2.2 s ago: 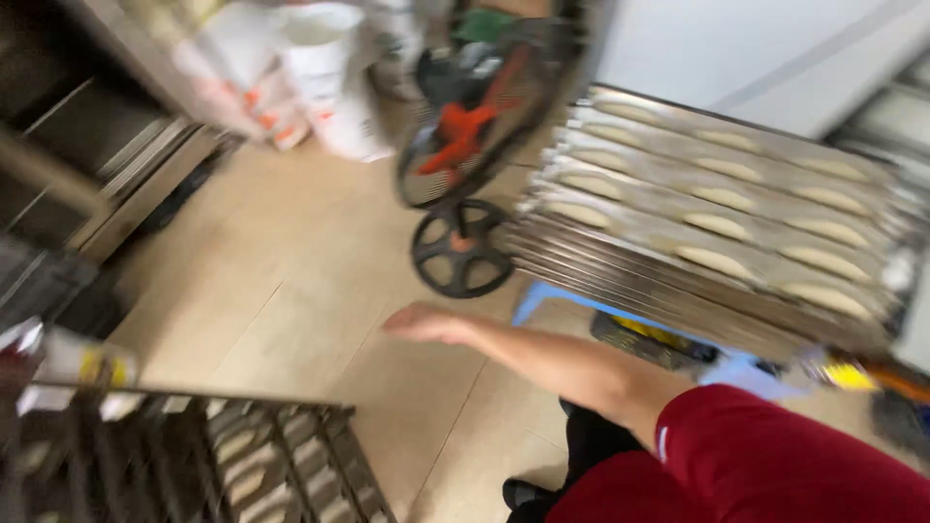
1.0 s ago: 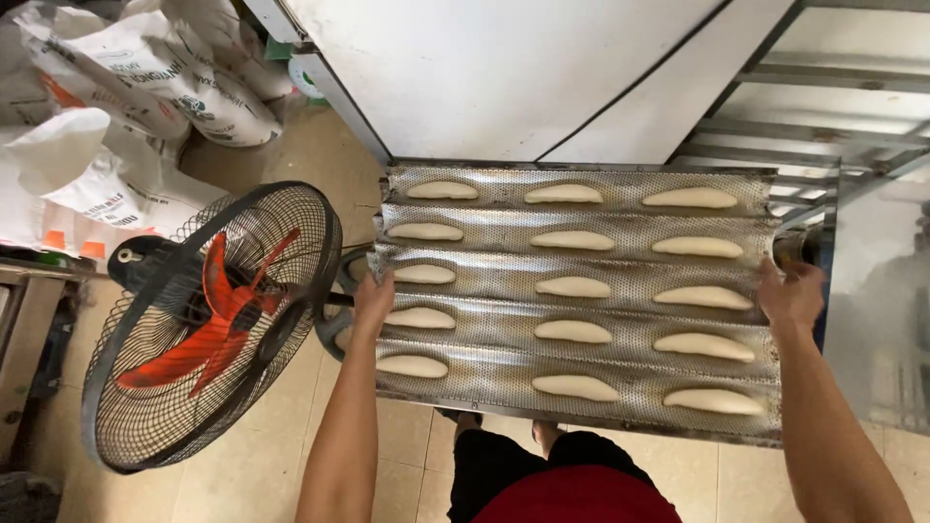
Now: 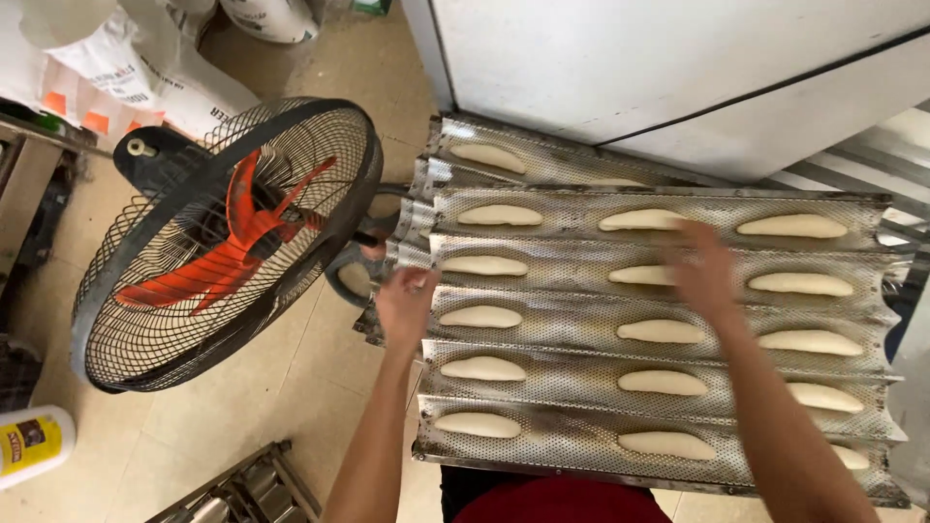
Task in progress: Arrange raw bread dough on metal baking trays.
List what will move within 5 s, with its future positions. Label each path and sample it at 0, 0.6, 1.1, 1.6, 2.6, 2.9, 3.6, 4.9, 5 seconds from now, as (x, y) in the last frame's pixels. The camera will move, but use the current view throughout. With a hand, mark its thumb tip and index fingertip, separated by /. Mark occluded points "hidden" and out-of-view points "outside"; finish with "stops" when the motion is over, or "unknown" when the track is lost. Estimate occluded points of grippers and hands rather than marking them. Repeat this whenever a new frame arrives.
raw dough roll: (500, 216) (478, 213) (472, 191) (473, 206) (490, 193) stops
raw dough roll: (482, 266) (482, 266) (482, 266) (482, 266) (470, 242) (474, 253) (488, 241) stops
raw dough roll: (480, 317) (480, 317) (480, 317) (480, 317) (480, 317) (480, 317) (450, 303) (480, 290) (482, 286)
left hand: (436, 271)/(424, 271) (463, 187)/(467, 209) (461, 185)/(462, 170) (438, 202)/(433, 197) (444, 226)/(452, 222) (446, 240)/(447, 243) (433, 272)/(438, 277) (435, 285)/(425, 275) (433, 299)/(429, 291)
right hand: (660, 247)/(673, 228) (467, 229)/(464, 208) (490, 211)/(487, 193) (500, 216)/(503, 201) (470, 258)/(467, 246) (484, 258)/(486, 244) (445, 310)/(437, 303) (491, 321)/(493, 312) (461, 343)/(460, 331)

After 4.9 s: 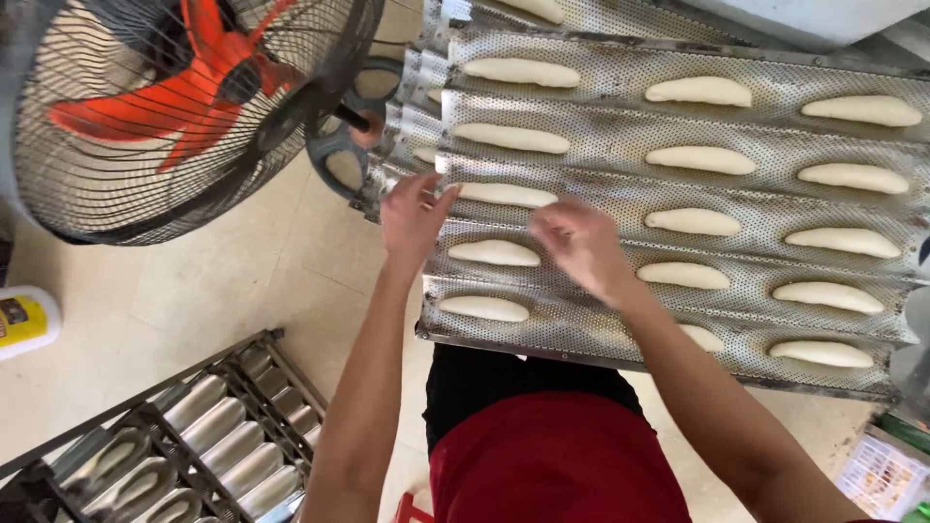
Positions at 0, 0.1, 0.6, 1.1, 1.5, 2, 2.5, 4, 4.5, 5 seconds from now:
raw dough roll: (494, 253) (494, 253) (495, 260) (510, 263) (505, 262) (521, 247) stops
raw dough roll: (484, 308) (484, 308) (484, 308) (484, 308) (484, 308) (478, 312) (493, 309) (578, 283) stops
raw dough roll: (697, 92) (697, 92) (697, 92) (697, 92) (697, 92) (697, 92) hidden (718, 78) (775, 34) (784, 42)
left hand: (457, 190)/(443, 179) (456, 206)/(449, 198) (504, 252)/(496, 241) (490, 259)/(490, 244) (469, 256)/(456, 240) (468, 290)/(470, 276) (502, 313)/(495, 288) (678, 79)/(662, 80) (726, 55)/(713, 45) (678, 77)/(651, 72)
right hand: (526, 227)/(526, 217) (491, 254)/(488, 242) (513, 275)/(511, 243) (535, 265)/(532, 246) (545, 272)/(553, 252) (480, 320)/(474, 305) (523, 326)/(523, 296) (685, 100)/(675, 86) (741, 80)/(733, 58) (759, 86)/(757, 68)

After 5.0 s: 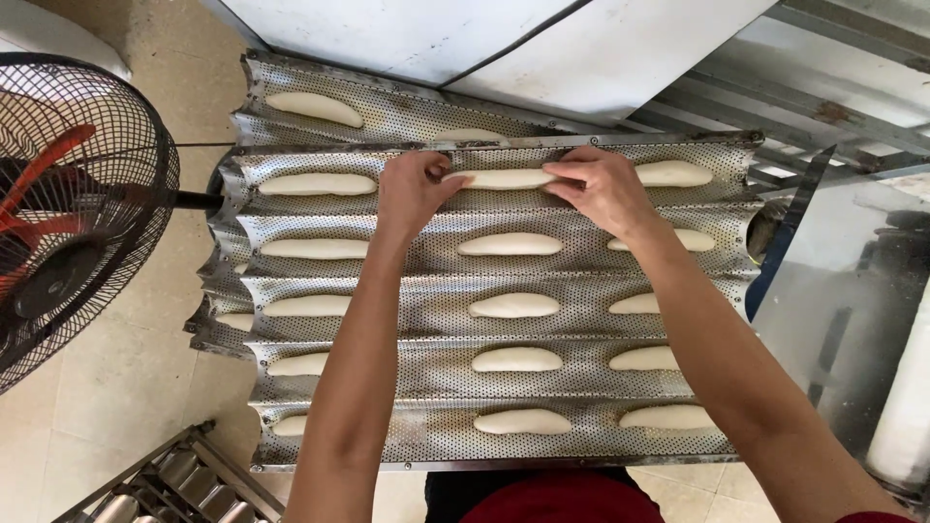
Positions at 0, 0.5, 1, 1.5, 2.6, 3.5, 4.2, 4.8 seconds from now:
raw dough roll: (510, 244) (482, 243) (507, 232) (504, 238) (495, 204) stops
raw dough roll: (513, 305) (513, 305) (513, 305) (513, 305) (508, 286) (496, 276) (489, 260) (489, 260)
raw dough roll: (516, 359) (516, 359) (516, 359) (516, 359) (516, 359) (516, 359) (509, 315) (503, 322)
left hand: (467, 180)/(449, 171) (481, 221)/(484, 212) (505, 233)/(499, 214) (468, 238)/(446, 235) (497, 286)/(498, 270) (459, 280)/(453, 269) (512, 319)/(506, 301) (468, 319)/(473, 304)
right hand: (546, 189)/(543, 172) (486, 260)/(474, 243) (538, 257)/(531, 231) (546, 248)/(544, 231) (528, 298)/(523, 271) (543, 295)/(542, 279) (526, 338)/(525, 305) (542, 331)/(537, 306)

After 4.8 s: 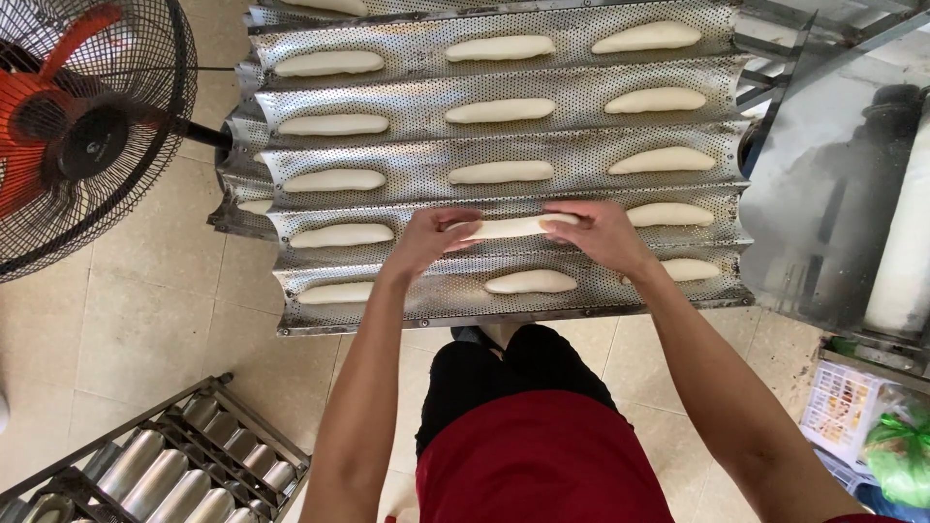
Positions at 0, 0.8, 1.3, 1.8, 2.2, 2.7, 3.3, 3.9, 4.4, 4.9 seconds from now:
raw dough roll: (530, 282) (501, 287) (512, 295) (486, 301) (496, 288) (515, 267) stops
raw dough roll: (645, 38) (645, 38) (645, 38) (645, 38) (645, 38) (645, 38) (684, 15) (673, 13) (654, 28) (641, 37)
raw dough roll: (655, 100) (655, 100) (655, 100) (655, 100) (655, 100) (655, 100) (655, 100) (655, 100) (655, 100) (693, 71)
left hand: (478, 224)/(482, 215) (483, 261)/(483, 248) (517, 288)/(513, 269) (454, 286)/(458, 272) (454, 287)/(437, 267) (531, 196)/(533, 195) outside/(646, 18) (654, 9)/(647, 5) (608, 14)/(588, 28) (641, 78)/(633, 99)
right hand: (549, 227)/(543, 208) (508, 288)/(502, 270) (532, 297)/(529, 266) (527, 294)/(524, 271) (545, 287)/(544, 271) (625, 184)/(617, 170) (673, 41)/(660, 21) (705, 22)/(693, 0) (703, 36)/(700, 19) (665, 106)/(654, 83)

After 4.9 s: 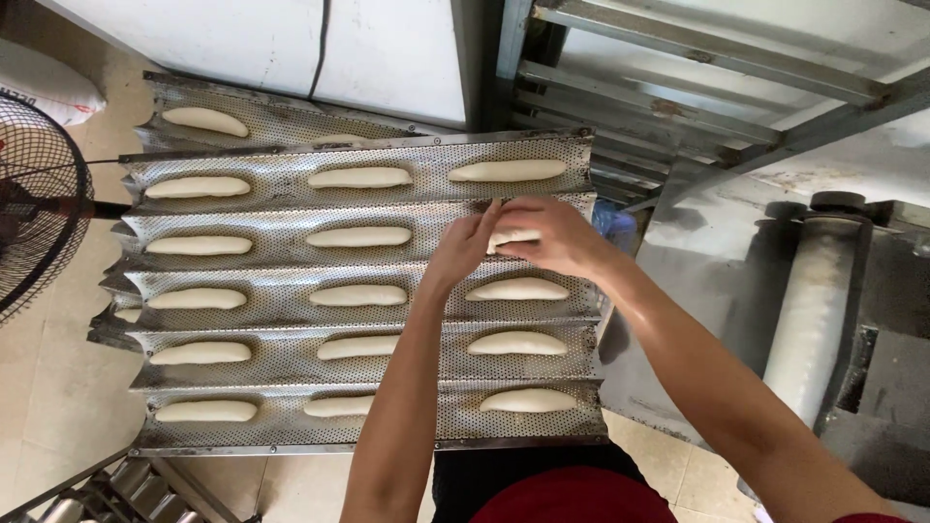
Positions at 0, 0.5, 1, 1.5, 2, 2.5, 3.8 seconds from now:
raw dough roll: (517, 289) (517, 289) (517, 289) (504, 290) (524, 288) (510, 298) (497, 356)
left hand: (497, 216)/(501, 228) (500, 211)/(504, 204) (466, 229)/(448, 221) (493, 265)/(497, 263) (511, 281)/(510, 266) (485, 291)/(463, 281) (493, 349)/(499, 332)
right hand: (505, 254)/(496, 231) (546, 229)/(536, 208) (557, 236)/(553, 222) (507, 303)/(499, 293) (540, 304)/(534, 279) (559, 304)/(558, 286) (541, 364)/(536, 334)

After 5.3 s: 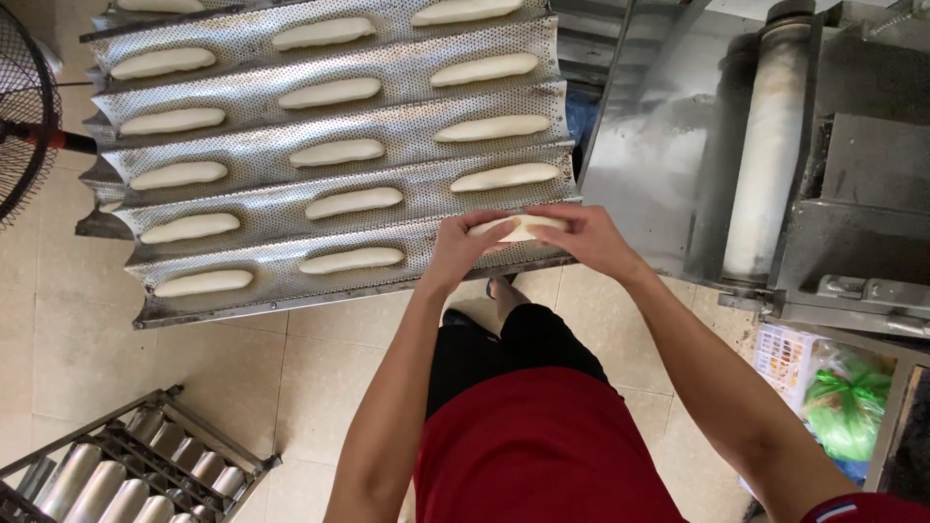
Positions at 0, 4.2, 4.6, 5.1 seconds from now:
perforated metal baguette tray: (341, 151) (341, 372) (356, 282) (364, 277)
raw dough roll: (163, 62) (97, 323) (126, 233) (108, 244)
raw dough roll: (171, 121) (124, 368) (144, 277) (133, 290)
raw dough roll: (177, 176) (145, 422) (163, 329) (161, 337)
raw dough roll: (189, 228) (170, 472) (182, 376) (184, 384)
raw dough roll: (202, 283) outside (199, 428) (202, 435)
raw dough roll: (323, 33) (304, 246) (322, 159) (317, 170)
raw dough roll: (328, 93) (311, 311) (327, 222) (335, 221)
raw dough roll: (336, 153) (344, 356) (347, 271) (354, 275)
raw dough roll: (353, 202) (351, 421) (352, 331) (337, 355)
raw dough roll: (352, 260) (362, 477) (364, 385) (350, 407)
raw dough roll: (466, 10) (426, 256) (447, 151) (457, 148)
raw dough roll: (484, 68) (450, 314) (464, 208) (452, 206)
raw dough roll: (491, 128) (469, 385) (486, 272) (483, 264)
raw dough roll: (504, 177) (500, 423) (507, 319) (499, 313)
raw dough roll: (516, 227) (511, 478) (519, 375) (517, 370)
left hand: (507, 223)/(508, 214) (241, 514)/(257, 497) (230, 444)/(248, 444) (251, 461)/(274, 460)
right hand: (542, 233)/(531, 209) (583, 295)/(590, 297) (591, 185)/(609, 190) (462, 190)/(472, 170)

